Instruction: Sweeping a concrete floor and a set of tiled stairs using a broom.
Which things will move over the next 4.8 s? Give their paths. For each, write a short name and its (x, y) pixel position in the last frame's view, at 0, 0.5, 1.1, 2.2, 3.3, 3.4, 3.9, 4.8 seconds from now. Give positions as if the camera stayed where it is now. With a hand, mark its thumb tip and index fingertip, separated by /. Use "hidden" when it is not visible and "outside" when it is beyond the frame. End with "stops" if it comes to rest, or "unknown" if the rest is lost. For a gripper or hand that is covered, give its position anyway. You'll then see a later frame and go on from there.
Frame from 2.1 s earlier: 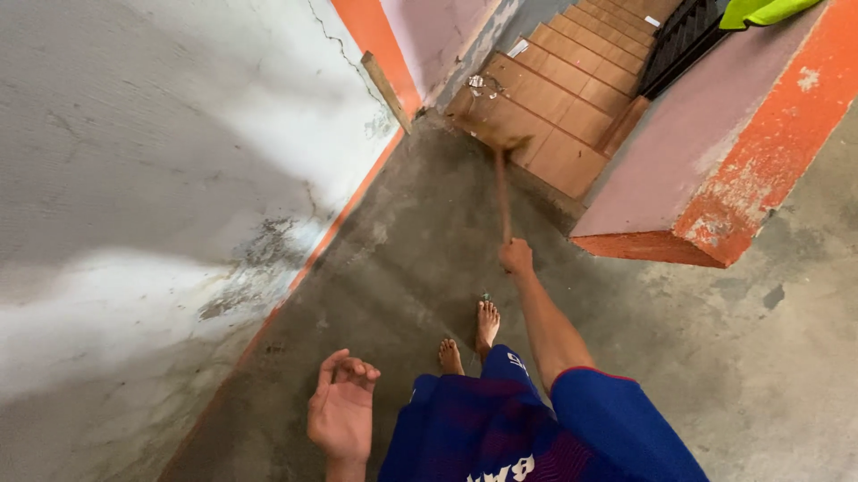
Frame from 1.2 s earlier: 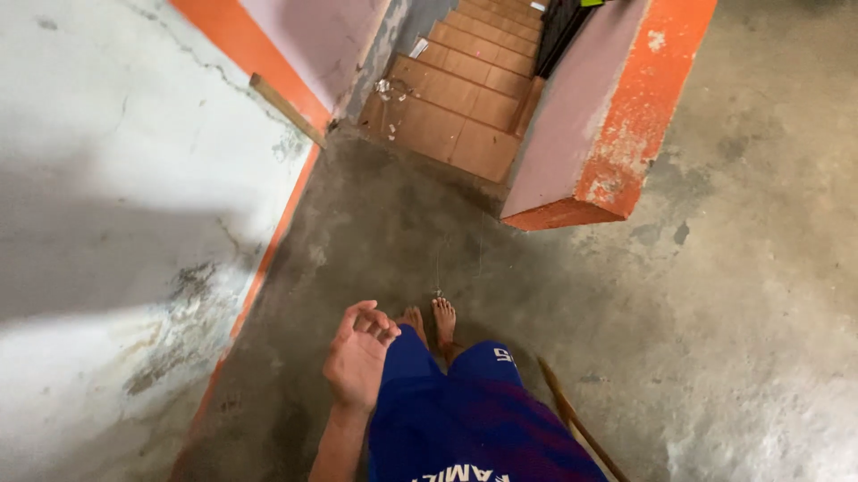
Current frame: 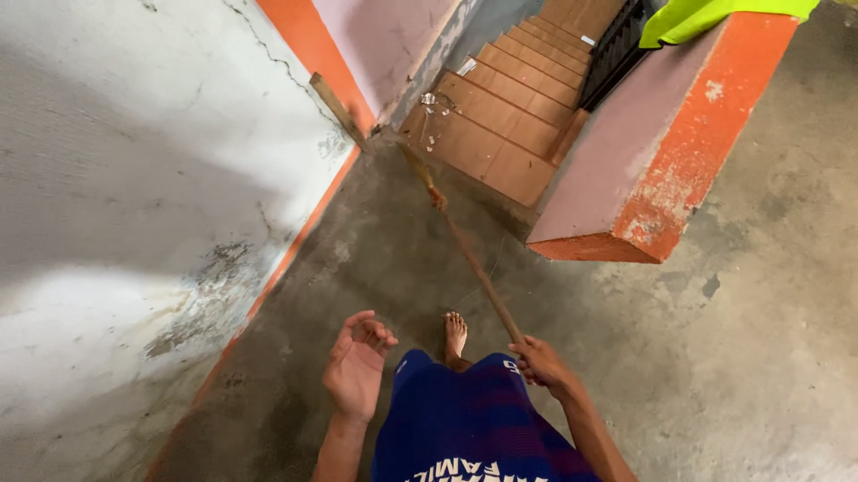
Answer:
grass broom with wooden handle: (466, 249) (417, 281) (406, 273) (458, 111) (473, 88) (473, 121) (409, 203) (466, 183)
left hand: (346, 335)/(370, 313) (324, 352)/(350, 324) (323, 246)/(348, 227) (389, 250)/(390, 230) (419, 216)/(416, 205) (423, 207)/(420, 195) (419, 240)/(414, 228) (378, 179)/(385, 166)
right hand: (512, 345)/(514, 349) (462, 322)/(461, 325) (447, 294)/(443, 287) (497, 152)/(504, 161) (526, 130)/(538, 141) (535, 147)/(547, 153) (449, 203)/(454, 209) (527, 200)/(532, 203)

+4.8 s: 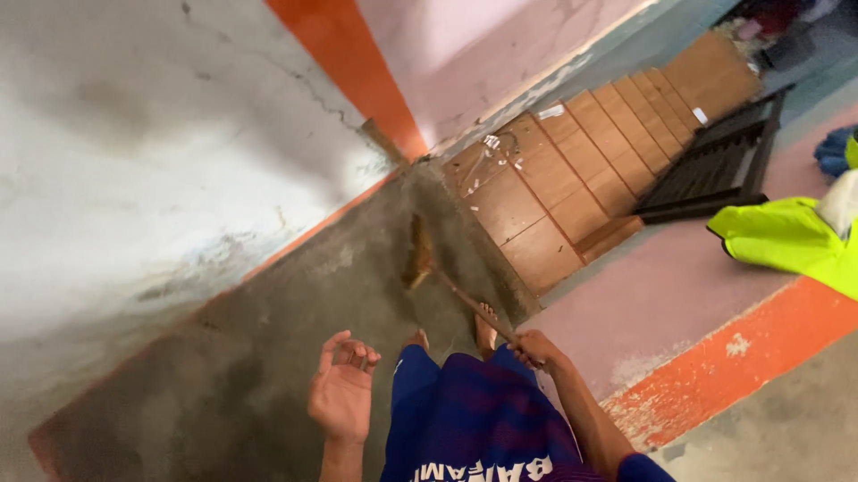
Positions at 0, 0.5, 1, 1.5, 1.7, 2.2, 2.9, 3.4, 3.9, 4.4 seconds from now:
grass broom with wooden handle: (463, 295) (515, 219) (453, 416) (435, 462) (437, 390) (435, 396) outside outside outside outside
left hand: (324, 365)/(347, 333) (283, 268)/(319, 254) (312, 245)/(347, 245) (331, 312)/(368, 311) (329, 365)/(365, 360) outside/(363, 481) outside outside outside outside
right hand: (510, 341)/(512, 347) (488, 318)/(499, 309) outside (399, 468)/(389, 471) (396, 421)/(394, 428) outside outside outside outside outside

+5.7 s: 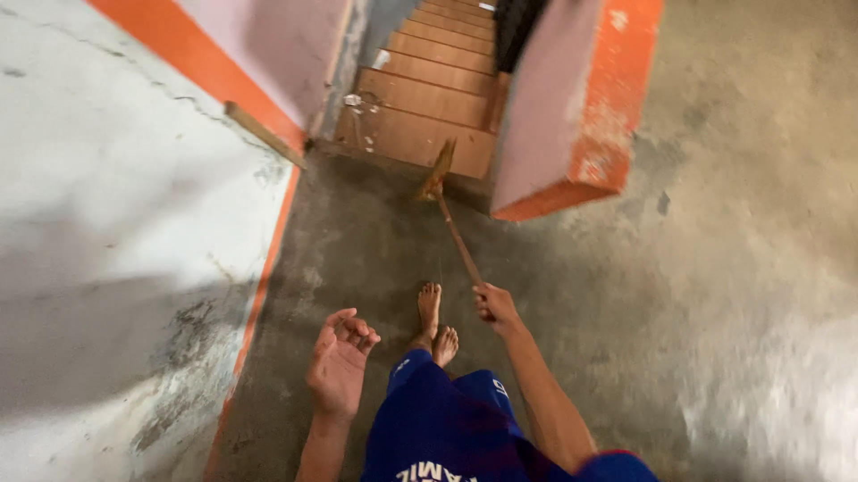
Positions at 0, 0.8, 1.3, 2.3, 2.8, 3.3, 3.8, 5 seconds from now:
grass broom with wooden handle: (453, 230) (350, 319) (354, 177) (409, 149) (438, 169) (444, 106) (489, 114) hidden
left hand: (330, 340)/(352, 316) (215, 370)/(229, 333) (274, 352)/(282, 324) (307, 198)/(316, 181) (319, 136)/(333, 122) (301, 73)/(320, 72) (330, 18)/(349, 25) (355, 12)/(377, 22)
right hand: (476, 294)/(476, 296) (415, 301)/(422, 303) (404, 199)/(403, 201) (455, 170)/(456, 172) (510, 184)/(512, 189) (488, 157)/(491, 162) (492, 159)/(498, 156) unknown

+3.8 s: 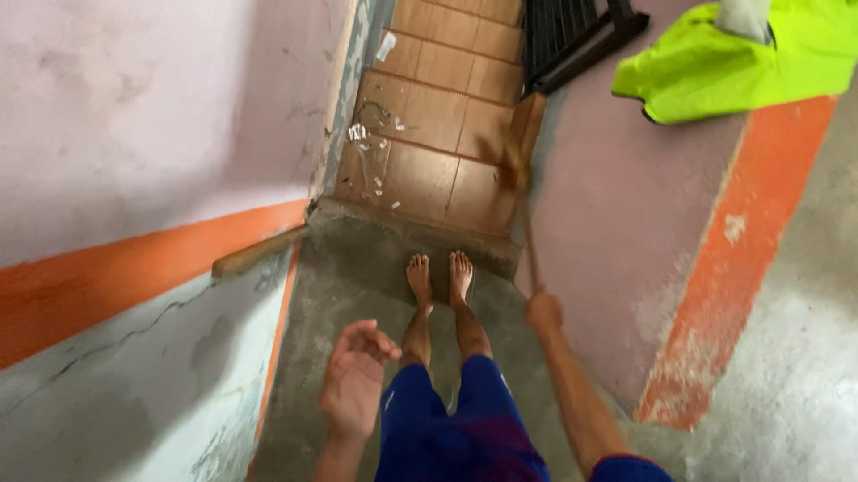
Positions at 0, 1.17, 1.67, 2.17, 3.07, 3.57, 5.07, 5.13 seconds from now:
grass broom with wooden handle: (528, 230) hidden hidden (532, 203) (536, 227) (536, 213) (461, 183) (461, 191)
left hand: (350, 353)/(374, 322) (382, 310)/(409, 290) (371, 303)/(397, 282) (359, 309)/(381, 287) (368, 316)/(389, 292) (366, 316)/(387, 291) (283, 320)/(299, 283) (286, 321)/(303, 285)

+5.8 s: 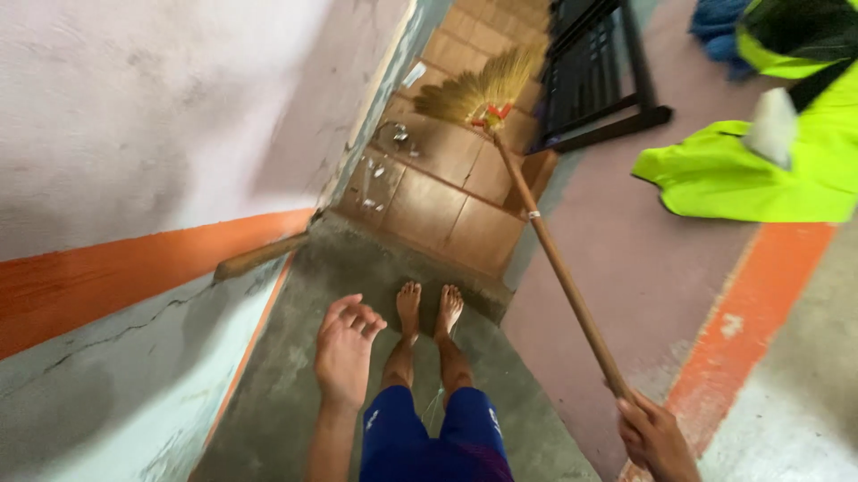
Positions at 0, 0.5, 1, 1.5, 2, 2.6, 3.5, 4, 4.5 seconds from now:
grass broom with wooden handle: (547, 241) (625, 247) (595, 280) (591, 269) (612, 227) (602, 221) (430, 182) (446, 234) (412, 190)
pile of white paper scraps and dust: (386, 158) (386, 158) (386, 158) (386, 158) (386, 158) (386, 158) (389, 119) (351, 95) (345, 100)
left hand: (333, 327)/(355, 300) (376, 309)/(390, 294) (354, 323)/(366, 304) (370, 338)/(387, 312) (250, 392)/(265, 360) (299, 406)/(313, 372) (319, 352)/(326, 335) (329, 316)/(338, 297) (322, 317)/(332, 300)
right hand: (620, 405)/(608, 390) outside/(635, 464) outside/(611, 466) (621, 448)/(617, 426) (640, 447)/(633, 418) (642, 380)/(639, 365) (464, 242)/(465, 252) (495, 287)/(498, 295) (445, 247)/(445, 248)

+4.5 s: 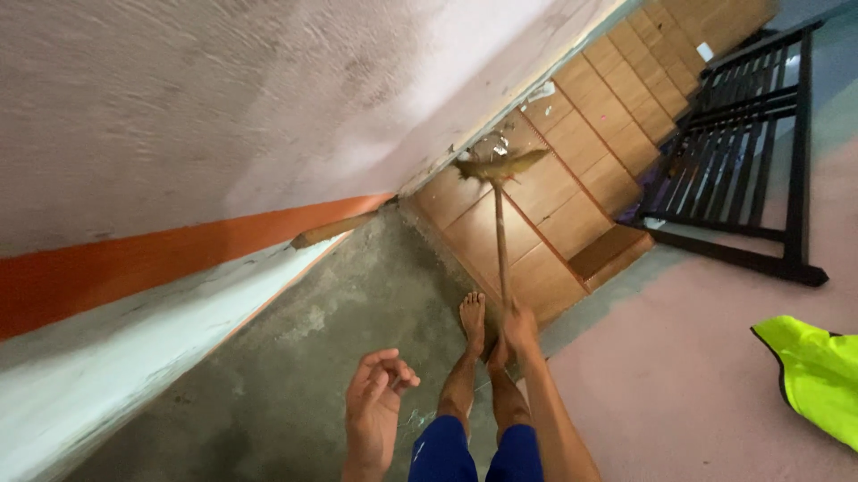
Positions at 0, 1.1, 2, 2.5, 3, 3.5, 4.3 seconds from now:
grass broom with wooden handle: (500, 230) (487, 217) (473, 230) (482, 242) (558, 288) (513, 232) (519, 270)
pile of white paper scraps and dust: (500, 147) (498, 153) (499, 150) (517, 153) (517, 153) (541, 162) (511, 145)
left hand: (381, 370)/(395, 351) (394, 364)/(413, 348) (421, 369)/(442, 356) (429, 372)/(448, 359) (462, 322)/(481, 304) (473, 252)/(496, 237) (460, 281)/(485, 265)
right hand: (506, 303)/(505, 302) (498, 277)/(493, 280) (491, 311)/(486, 313) (500, 295)/(490, 293) (589, 386)/(592, 363) (529, 308)/(530, 291) (535, 345)/(534, 322)

